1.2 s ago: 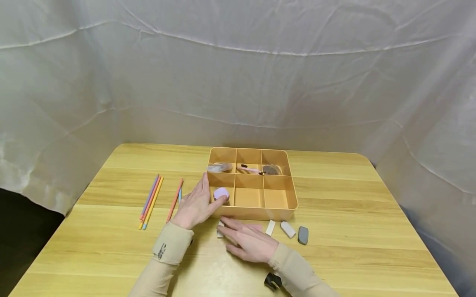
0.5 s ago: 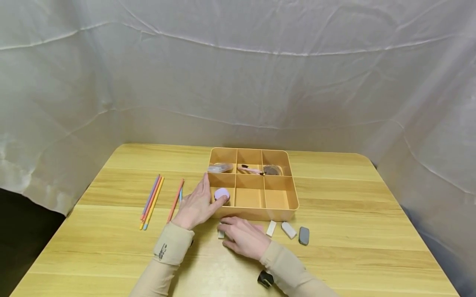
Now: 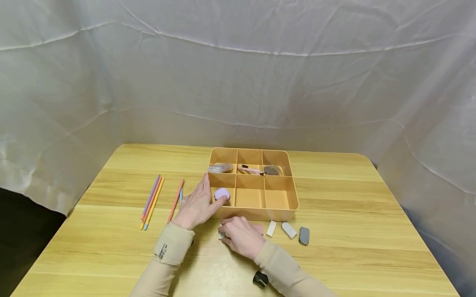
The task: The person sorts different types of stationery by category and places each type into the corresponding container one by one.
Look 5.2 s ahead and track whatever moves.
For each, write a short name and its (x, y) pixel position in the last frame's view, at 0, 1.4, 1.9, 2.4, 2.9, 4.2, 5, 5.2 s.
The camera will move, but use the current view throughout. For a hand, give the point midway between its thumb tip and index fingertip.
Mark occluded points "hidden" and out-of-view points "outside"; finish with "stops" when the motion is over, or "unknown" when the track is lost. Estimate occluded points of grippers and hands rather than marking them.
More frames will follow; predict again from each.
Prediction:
small white eraser: (222, 232) (242, 199) (244, 187) (244, 193) stops
right hand: (223, 239) (240, 203) (242, 190) (242, 196) (243, 192) (276, 219) (257, 237) (255, 238)

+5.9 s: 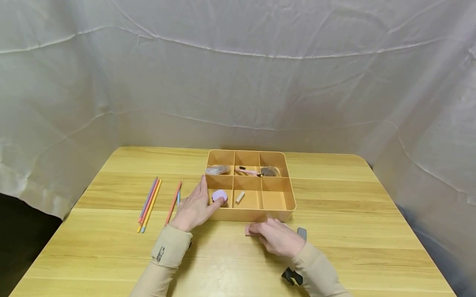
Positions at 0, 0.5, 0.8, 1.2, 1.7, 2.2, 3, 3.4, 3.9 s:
pink eraser: (250, 231) (252, 237) (251, 238) (251, 238) (251, 238) (251, 238) (249, 226) (250, 211) (247, 189)
right hand: (255, 235) (258, 237) (255, 238) (254, 240) (256, 240) (255, 240) (249, 227) (249, 214) (247, 193)

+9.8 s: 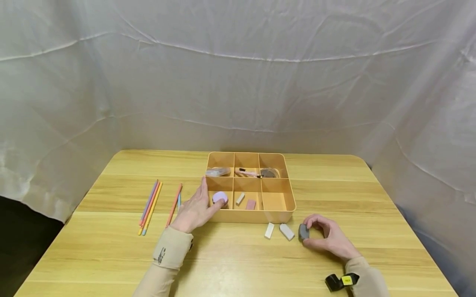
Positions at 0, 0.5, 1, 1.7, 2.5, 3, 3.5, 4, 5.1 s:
dark grey eraser: (303, 233) (304, 226) (305, 215) (287, 198) (256, 191) (249, 193) (248, 195) (249, 200) (249, 200)
right hand: (307, 235) (307, 230) (309, 221) (291, 204) (256, 195) (248, 196) (248, 198) (246, 192) (293, 218)

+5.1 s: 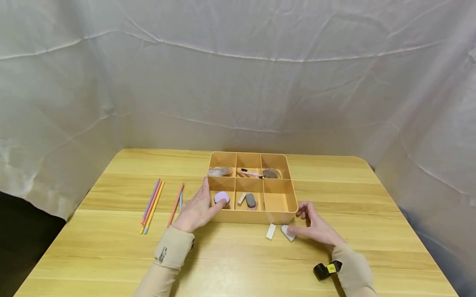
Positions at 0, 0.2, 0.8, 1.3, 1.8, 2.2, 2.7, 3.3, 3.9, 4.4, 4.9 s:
light grey eraser: (289, 233) (288, 233) (287, 233) (288, 233) (292, 229) (297, 226) stops
right hand: (295, 219) (293, 220) (292, 220) (291, 221) (293, 220) (295, 221) (299, 222) (307, 230) (303, 229) stops

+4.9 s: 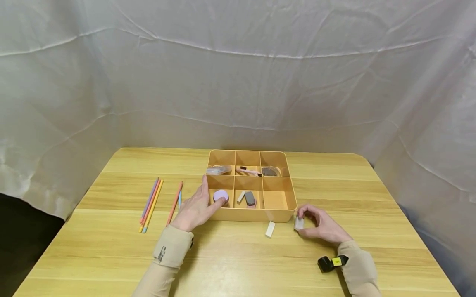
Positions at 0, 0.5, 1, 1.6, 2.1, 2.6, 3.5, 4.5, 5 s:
light grey eraser: (299, 224) (298, 225) (306, 215) (293, 195) (260, 193) (250, 192) (251, 199) stops
right hand: (300, 225) (300, 224) (308, 215) (295, 198) (260, 194) (248, 192) (247, 198) (270, 236) (269, 235)

